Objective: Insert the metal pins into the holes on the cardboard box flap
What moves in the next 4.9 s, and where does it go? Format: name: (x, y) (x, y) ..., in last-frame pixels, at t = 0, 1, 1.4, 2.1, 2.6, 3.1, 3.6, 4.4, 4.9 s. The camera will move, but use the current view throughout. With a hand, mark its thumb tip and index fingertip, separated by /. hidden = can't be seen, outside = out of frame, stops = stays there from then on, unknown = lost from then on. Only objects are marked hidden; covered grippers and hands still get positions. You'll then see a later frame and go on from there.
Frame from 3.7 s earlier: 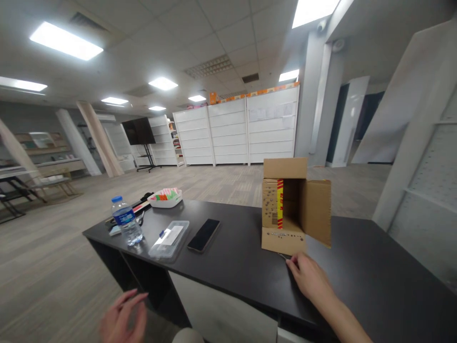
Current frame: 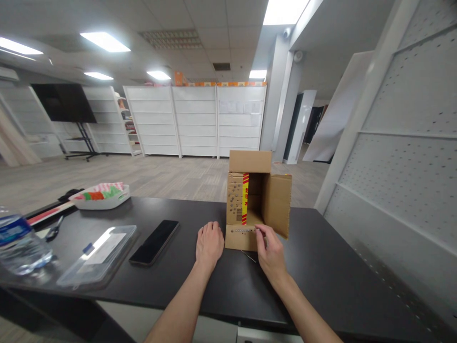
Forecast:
right hand: (259, 232)/(254, 229) (260, 233)/(256, 231) (256, 233)/(252, 231) (254, 232)/(251, 230) (254, 233)/(250, 232) (253, 235)/(247, 230) (254, 236)/(248, 232) (255, 241)/(248, 231) (255, 241)/(248, 231)

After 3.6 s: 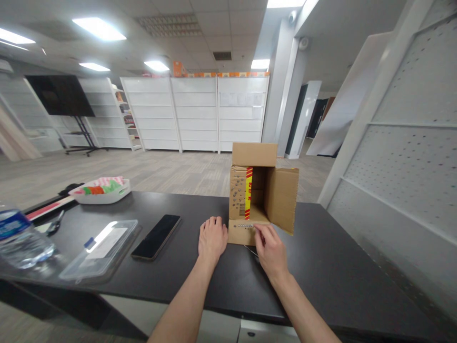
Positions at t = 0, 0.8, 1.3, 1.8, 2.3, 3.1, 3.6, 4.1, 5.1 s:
thin metal pin: (253, 252) hidden hidden hidden hidden hidden hidden (250, 251) (267, 229)
right hand: (258, 231)/(252, 228) (259, 236)/(251, 226) (259, 236)/(251, 226) (257, 238)/(250, 227) (256, 239)/(249, 227) (258, 238)/(252, 233) (254, 251)/(253, 253) (258, 247)/(255, 250) (268, 231)/(262, 227)

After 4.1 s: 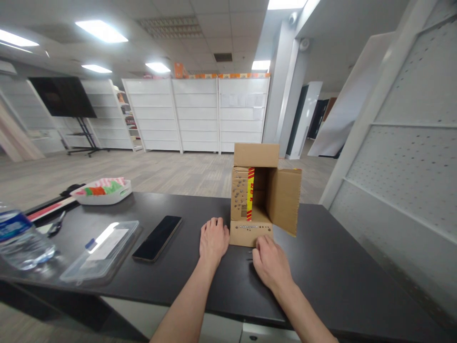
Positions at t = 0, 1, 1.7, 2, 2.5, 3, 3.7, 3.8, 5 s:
thin metal pin: (252, 252) (269, 230) (261, 224) (261, 225) (258, 227) (256, 227) stops
right hand: (260, 248)/(257, 251) (270, 232)/(264, 228) (266, 228)/(261, 222) (264, 229)/(261, 229) (263, 229)/(258, 230) (264, 233)/(258, 229) (264, 234)/(257, 228) (264, 234)/(257, 228) (261, 236)/(254, 227)

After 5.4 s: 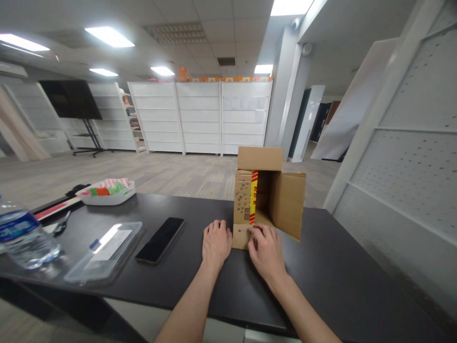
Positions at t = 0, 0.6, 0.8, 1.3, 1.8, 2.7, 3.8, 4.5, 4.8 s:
right hand: (255, 238)/(248, 230) (247, 233)/(244, 231) (245, 231)/(243, 231) (244, 231)/(244, 232) (245, 230)/(243, 231) (247, 237)/(239, 233) (245, 239)/(239, 243) (239, 260)/(233, 264) (238, 267)/(232, 268)

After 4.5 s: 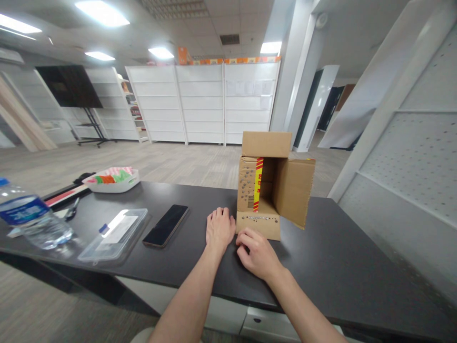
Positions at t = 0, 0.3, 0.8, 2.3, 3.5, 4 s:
right hand: (243, 246)/(237, 249) (242, 252)/(236, 253) (240, 249)/(237, 251) (239, 245)/(236, 246) (249, 230)/(247, 216) (249, 229)/(248, 220)

